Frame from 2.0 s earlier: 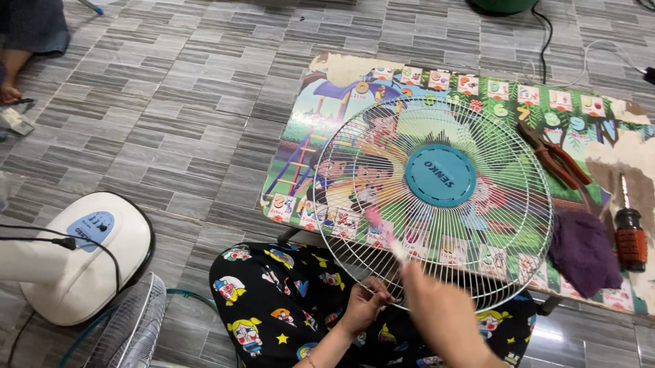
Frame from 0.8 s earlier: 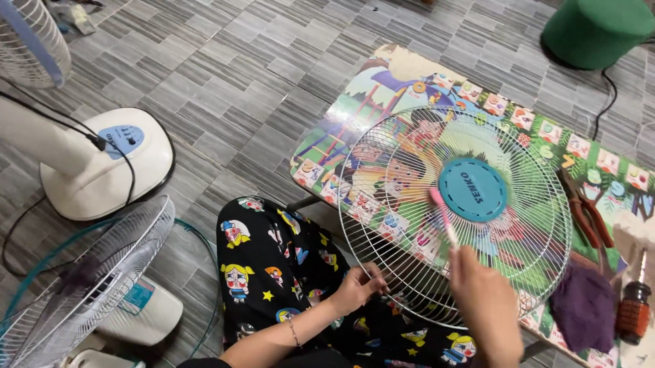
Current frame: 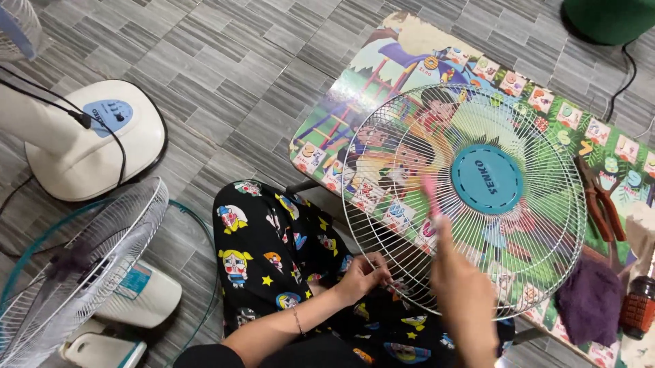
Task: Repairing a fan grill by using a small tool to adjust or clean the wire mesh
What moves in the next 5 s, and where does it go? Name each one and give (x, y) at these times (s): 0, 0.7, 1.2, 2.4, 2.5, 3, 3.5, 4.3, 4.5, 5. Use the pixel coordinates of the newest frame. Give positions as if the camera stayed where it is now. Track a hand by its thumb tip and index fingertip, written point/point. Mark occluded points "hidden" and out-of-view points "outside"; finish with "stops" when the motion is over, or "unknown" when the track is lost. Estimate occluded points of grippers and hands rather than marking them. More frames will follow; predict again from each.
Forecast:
wire fan grill with teal Senko hub: (483, 183) (491, 189) (489, 185) (487, 183) (490, 182) (486, 189) (484, 191) (476, 194) (448, 188) (454, 163)
pink toothbrush: (434, 204) (430, 205) (447, 202) (464, 194) (458, 193) (446, 201) (456, 204) (530, 312) (528, 290) (461, 190)
left hand: (387, 271)/(385, 276) (391, 275)/(393, 280) (391, 275)/(394, 282) (389, 272)/(392, 281) (391, 273)/(395, 282) (390, 280)/(395, 290) (387, 282)/(393, 291) (380, 285)/(370, 282) (374, 302)/(366, 296) (435, 315)/(430, 294)
right hand: (435, 252)/(445, 209) (441, 250)/(440, 215) (458, 245)/(462, 219) (460, 235)/(478, 206) (453, 245)/(470, 212) (455, 244)/(457, 212) (460, 246)/(463, 216) (501, 332)/(518, 316) (507, 311)/(519, 294) (469, 232)/(471, 199)

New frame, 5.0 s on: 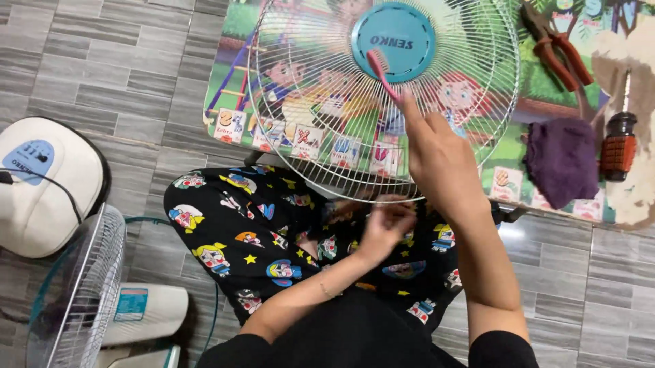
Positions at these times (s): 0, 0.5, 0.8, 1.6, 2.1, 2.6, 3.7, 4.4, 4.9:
wire fan grill with teal Senko hub: (392, 47) (400, 43) (423, 52) (434, 56) (429, 52) (404, 42) (400, 59) stops
pink toothbrush: (388, 84) (364, 104) (402, 94) (377, 109) (355, 125) (381, 151) (367, 162) (359, 154) (330, 193)
left hand: (416, 220)/(407, 201) (308, 172)/(314, 175) (354, 196)/(357, 201) (360, 200)/(365, 204) (359, 197)/(360, 203) (310, 170)/(328, 177) (302, 167)/(322, 175) stops
right hand: (411, 130)/(400, 90) (396, 156)/(382, 107) (434, 156)/(421, 100) (407, 168)/(394, 114) (381, 171)/(368, 130) (412, 192)/(399, 158) (401, 204)/(385, 172) (391, 199)/(377, 157) (374, 222)/(345, 186)

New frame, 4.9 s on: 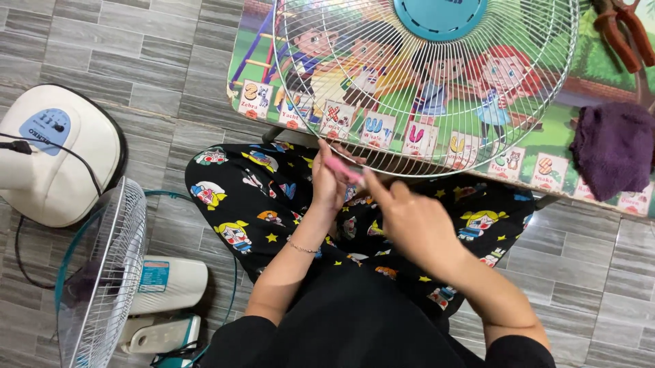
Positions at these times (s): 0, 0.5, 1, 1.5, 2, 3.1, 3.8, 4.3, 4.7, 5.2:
wire fan grill with teal Senko hub: (438, 16) (439, 5) (438, 3) outside outside outside outside outside outside outside
pink toothbrush: (350, 174) (369, 139) (379, 109) (377, 97) (383, 113) (364, 128) (355, 134) (358, 116) (368, 101) (369, 94)
left hand: (318, 143)/(338, 153) (317, 141)/(340, 153) (317, 141)/(341, 151) (319, 139)/(339, 147) (323, 140)/(344, 144) (321, 134)/(340, 139) (326, 141)/(343, 140) (322, 143)/(342, 147) (321, 143)/(346, 148) (321, 134)/(347, 144)
right hand: (397, 206)/(367, 166) (409, 194)/(389, 148) (418, 162)/(402, 111) (414, 150)/(399, 98) (408, 162)/(420, 109) (380, 175)/(386, 115) (388, 179)/(384, 127) (404, 161)/(383, 108) (411, 152)/(395, 93) (416, 141)/(394, 91)

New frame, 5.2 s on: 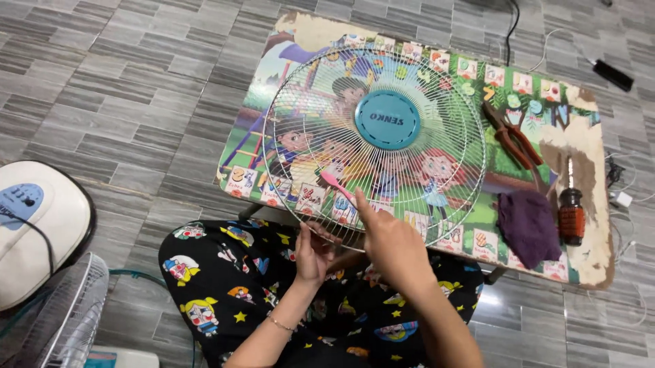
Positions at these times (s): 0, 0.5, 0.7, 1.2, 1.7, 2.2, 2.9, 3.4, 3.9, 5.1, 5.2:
pink toothbrush: (342, 190) (340, 189) (325, 205) (338, 189) (339, 188) (317, 208) (323, 199) (318, 204) (339, 188) (315, 197) (330, 177)
right hand: (377, 225)/(360, 189) (346, 241)/(358, 185) (361, 239)/(346, 198) (370, 222)/(355, 186) (364, 232)/(357, 182) (348, 249)/(337, 205) (349, 232)/(331, 199) (345, 249)/(335, 197) (372, 223)/(356, 182) (352, 226)/(330, 188) (364, 215)/(345, 177)

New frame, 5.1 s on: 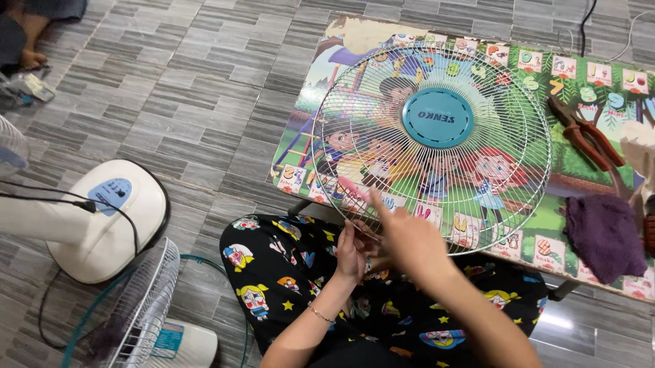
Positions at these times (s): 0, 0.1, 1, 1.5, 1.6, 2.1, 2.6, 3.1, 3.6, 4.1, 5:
pink toothbrush: (359, 193) (375, 174) (353, 193) (363, 189) (382, 177) (389, 168) (383, 173) (388, 160) (347, 188) (371, 175) (367, 180)
right hand: (396, 222)/(374, 185) (408, 211)/(389, 174) (385, 225)/(366, 189) (393, 222)/(375, 188) (408, 206)/(394, 179) (413, 200)/(402, 175) (410, 208)/(396, 180) (413, 201)/(401, 162) (362, 225)/(362, 190) (395, 210)/(386, 175) (390, 234)/(387, 175)

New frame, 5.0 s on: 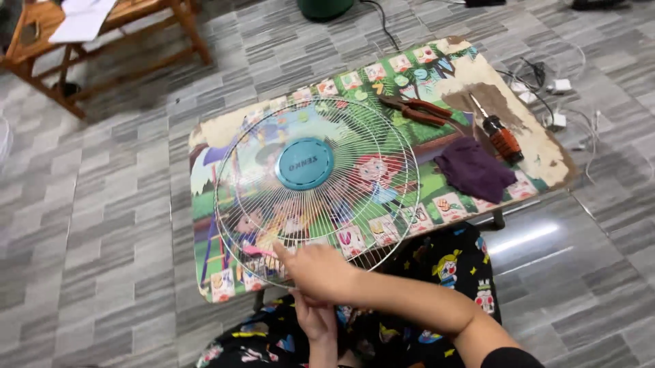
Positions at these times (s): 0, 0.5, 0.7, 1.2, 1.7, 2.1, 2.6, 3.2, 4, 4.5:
wire fan grill with teal Senko hub: (306, 168) (294, 169) (296, 169) (298, 169) (298, 169) (306, 166) (314, 167) (321, 164) (308, 164) (304, 165)
pink toothbrush: (263, 251) (257, 257) (267, 235) (269, 236) (266, 242) (255, 255) (257, 256) (260, 245) (253, 236) (260, 217)
left hand: (289, 292)/(309, 289) (285, 287)/(299, 281) (283, 291)/(300, 286) (282, 292)/(301, 286) (285, 294)/(302, 288) (292, 290)/(306, 276) (300, 290)/(314, 278) (306, 288)/(323, 281) (293, 290)/(311, 283) (288, 291)/(307, 283)
right hand: (310, 281)/(278, 235) (290, 277)/(278, 248) (307, 251)/(285, 224) (309, 250)/(288, 229) (303, 259)/(291, 239) (291, 266)/(277, 248) (292, 268)/(274, 242) (306, 246)/(276, 232) (295, 238)/(265, 220) (293, 222)/(276, 205)

